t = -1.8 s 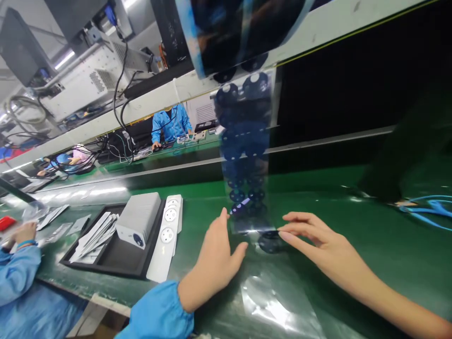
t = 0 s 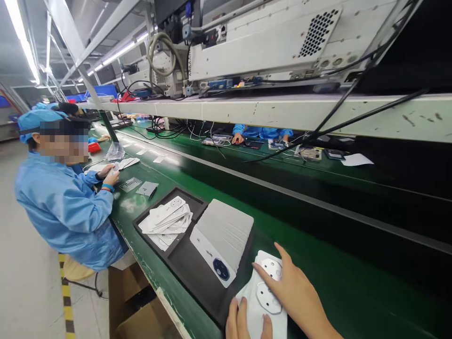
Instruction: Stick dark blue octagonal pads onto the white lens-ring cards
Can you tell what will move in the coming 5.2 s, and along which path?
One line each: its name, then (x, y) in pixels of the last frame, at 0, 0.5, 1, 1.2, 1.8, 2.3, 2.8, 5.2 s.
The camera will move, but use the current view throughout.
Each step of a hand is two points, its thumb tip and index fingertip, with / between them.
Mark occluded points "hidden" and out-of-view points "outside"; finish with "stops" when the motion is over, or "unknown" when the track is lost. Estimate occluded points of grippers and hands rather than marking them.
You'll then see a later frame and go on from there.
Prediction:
right hand: (260, 259)/(278, 245) (260, 261)/(281, 250) (261, 261)/(279, 252) (262, 261)/(279, 252) (263, 261)/(283, 251) (264, 261)/(292, 251) (263, 261)/(285, 250) (263, 264)/(274, 258)

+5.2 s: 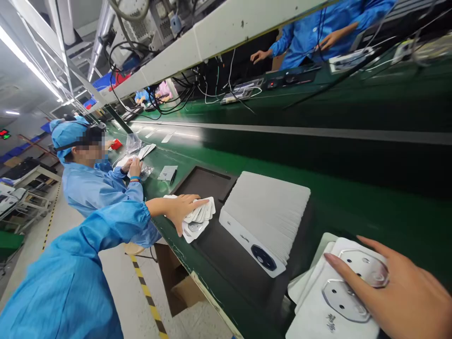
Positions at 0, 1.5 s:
stack of white lens-ring cards: (339, 299) (335, 307)
left hand: (180, 236)/(207, 201) (218, 204)/(218, 189)

